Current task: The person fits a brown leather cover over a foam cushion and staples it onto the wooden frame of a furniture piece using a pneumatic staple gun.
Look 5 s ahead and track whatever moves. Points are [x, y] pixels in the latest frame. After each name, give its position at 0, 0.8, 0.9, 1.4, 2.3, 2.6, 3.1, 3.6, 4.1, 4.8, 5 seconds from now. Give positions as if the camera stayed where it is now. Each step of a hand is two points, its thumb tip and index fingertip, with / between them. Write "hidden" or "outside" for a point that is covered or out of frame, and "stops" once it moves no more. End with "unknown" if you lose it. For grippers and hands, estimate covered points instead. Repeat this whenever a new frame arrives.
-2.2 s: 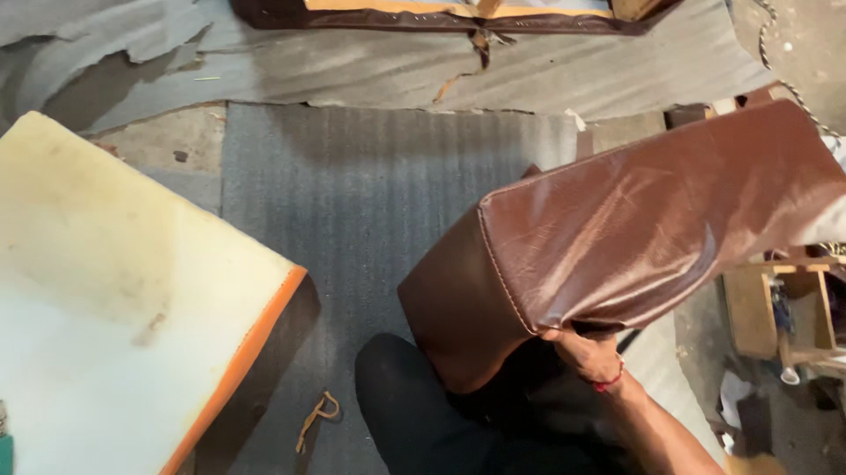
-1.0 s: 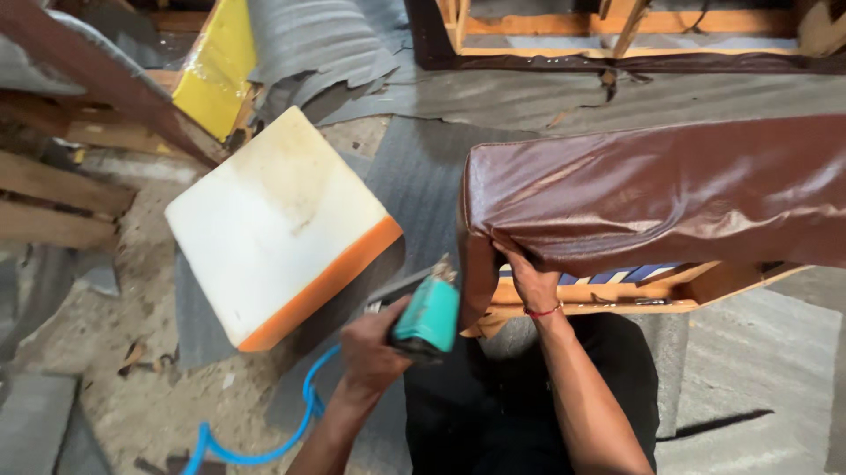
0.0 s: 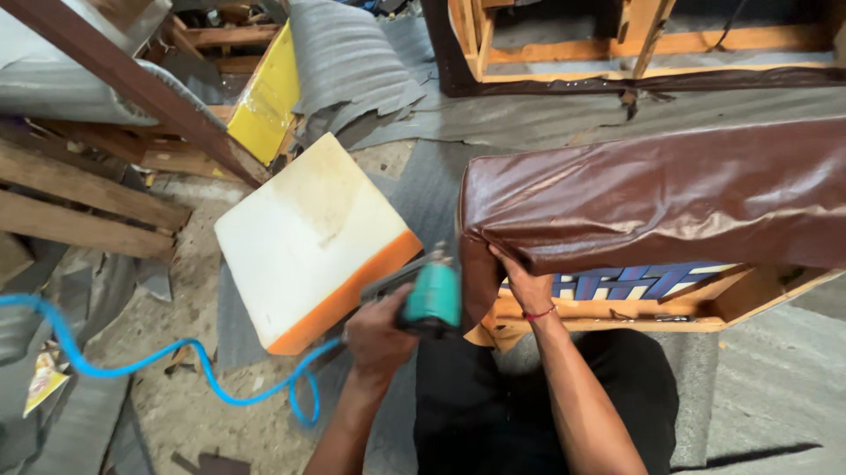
brown leather-covered cushion on wooden frame: [661, 222] [690, 234] [681, 238] [681, 245] [745, 133] [697, 142] [652, 177] [657, 182] [668, 180] [674, 182] [662, 183]
teal pneumatic staple gun with blue hose: [426, 297] [345, 362] stops
left hand: [419, 310]/[410, 285] [435, 327]/[419, 300] [469, 312]/[443, 274] [489, 298]/[471, 240] [456, 238]/[458, 207] [516, 225]/[489, 178] [487, 276]/[458, 249] [518, 252]/[508, 231] [529, 244]/[520, 235] [522, 281]/[518, 274] [518, 269]/[508, 238]
right hand: [493, 251]/[499, 235] [529, 304]/[537, 283] [539, 311]/[552, 291] [554, 312]/[561, 296] [745, 138]/[754, 135] outside [688, 183]/[678, 170] [580, 247]/[583, 232] [578, 242]/[563, 220] [551, 256]/[544, 235] [547, 256]/[541, 233]

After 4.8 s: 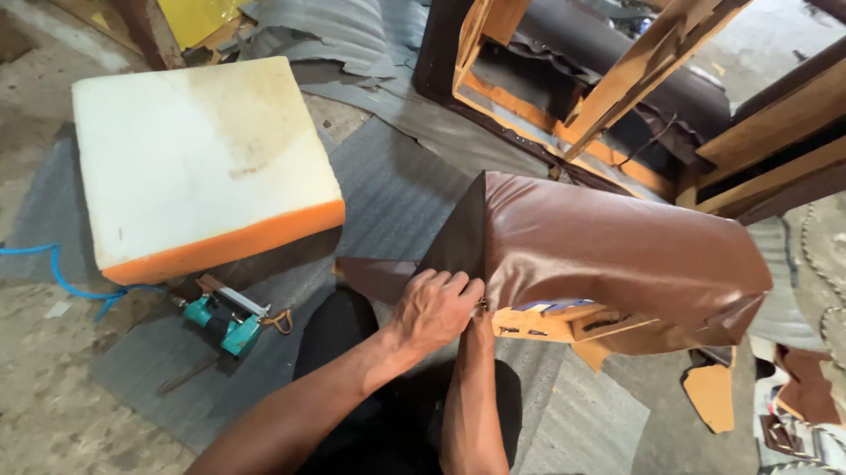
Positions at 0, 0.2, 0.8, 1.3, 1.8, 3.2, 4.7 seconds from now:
brown leather-covered cushion on wooden frame: [601, 264] [598, 262] [602, 266] [601, 262] [598, 281] [598, 276] [587, 264]
left hand: [468, 300]/[468, 293] [479, 289]/[487, 260] [490, 299]/[489, 292] [463, 245]/[461, 227] [626, 194]/[632, 120] [492, 322]/[511, 263] [498, 318]/[493, 300]
right hand: [471, 283]/[469, 262] [468, 282]/[468, 260] [458, 279]/[463, 258] [492, 290]/[508, 270] [478, 302]/[491, 286] [450, 290]/[455, 269] [496, 301]/[497, 289]

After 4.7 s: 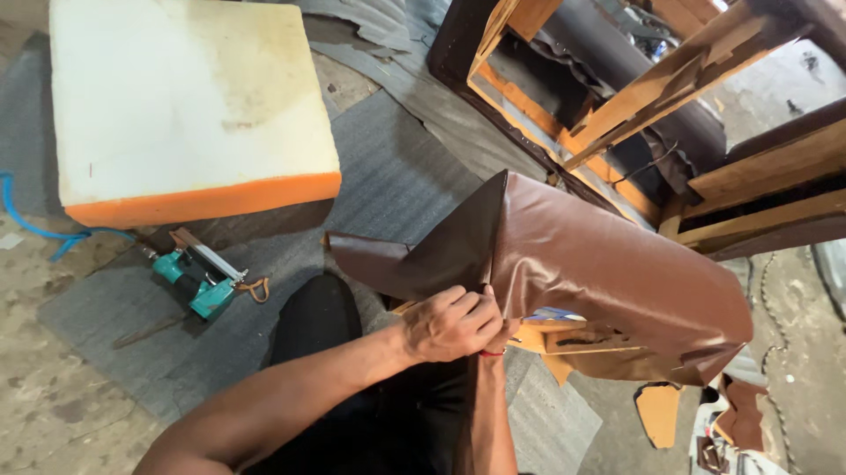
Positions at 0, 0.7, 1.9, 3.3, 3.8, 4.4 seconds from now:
brown leather-covered cushion on wooden frame: [582, 280] [593, 280] [593, 274] [623, 289] stops
left hand: [492, 323]/[490, 304] [454, 294]/[471, 266] [464, 212]/[487, 191] [477, 196]/[491, 183] [470, 235]/[490, 225] [458, 268]/[477, 250]
right hand: [480, 300]/[484, 288] [460, 276]/[462, 272] [475, 216]/[474, 203] [481, 217]/[498, 207] [455, 241]/[462, 232] [486, 281]/[493, 267]

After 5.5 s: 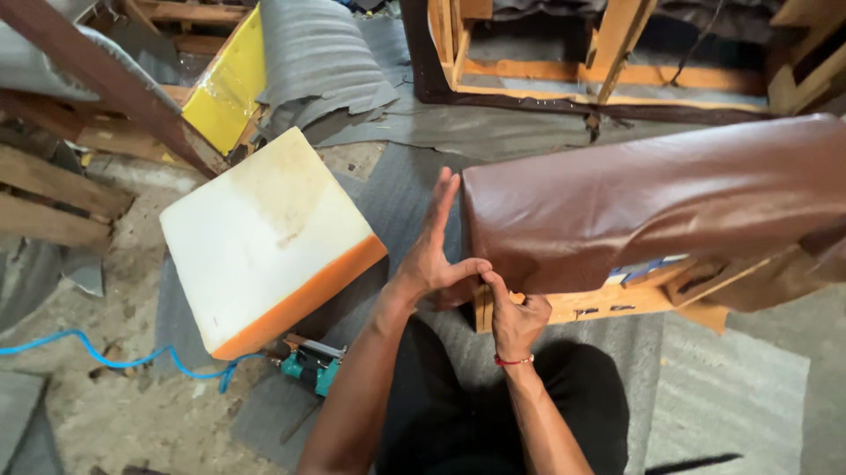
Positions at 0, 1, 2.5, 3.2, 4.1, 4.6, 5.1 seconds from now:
brown leather-covered cushion on wooden frame: [648, 218] [637, 209] [656, 211] [637, 218] [644, 218] [627, 279] [621, 212]
teal pneumatic staple gun with blue hose: [311, 367] [316, 372] [471, 303] hidden hidden hidden hidden
left hand: [485, 268]/[449, 182] [322, 379]/[327, 368] [477, 317]/[457, 294] [380, 335]/[361, 325] [525, 251]/[535, 184] [559, 359]/[537, 315] [609, 173]/[597, 165]
right hand: [490, 273]/[501, 269] [514, 261]/[519, 253] [494, 254]/[501, 247] [512, 265]/[522, 253] [639, 263]/[633, 271] [588, 328]/[585, 319] [713, 245]/[714, 223]

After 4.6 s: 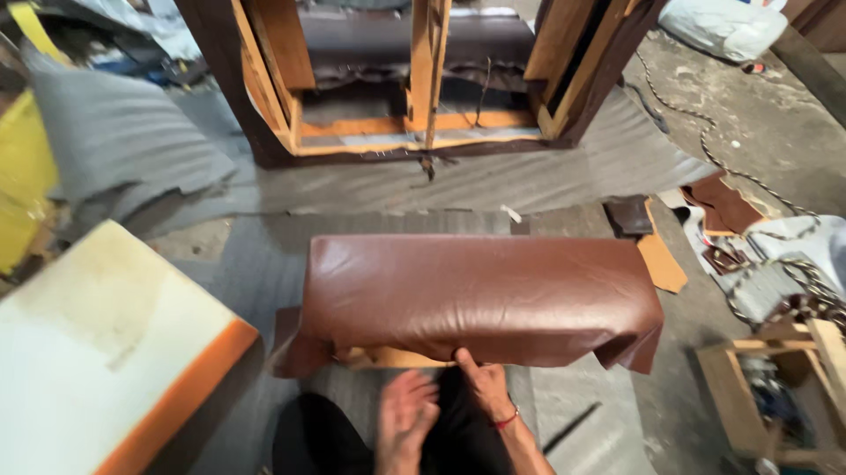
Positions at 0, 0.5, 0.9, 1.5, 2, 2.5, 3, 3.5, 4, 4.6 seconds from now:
brown leather-covered cushion on wooden frame: [476, 301] [451, 254] [402, 243] [357, 271] [378, 289] [360, 264] [377, 278] [354, 273] [363, 272] [368, 263]
left hand: [435, 399]/[411, 361] [431, 227]/[423, 219] [323, 189]/[335, 169] [259, 271]/[278, 268] [287, 273]/[323, 276] [328, 261]/[312, 247] [288, 261]/[309, 253] [286, 270]/[299, 252] [302, 267]/[306, 251] [353, 259]/[373, 253]
right hand: [458, 354]/[455, 345] [519, 264]/[516, 246] [646, 299]/[621, 270] [395, 289]/[389, 235] [412, 210]/[418, 156] [300, 286]/[275, 245] [376, 175]/[377, 156] [348, 278]/[336, 225] [328, 276]/[293, 271] [331, 303]/[340, 294]

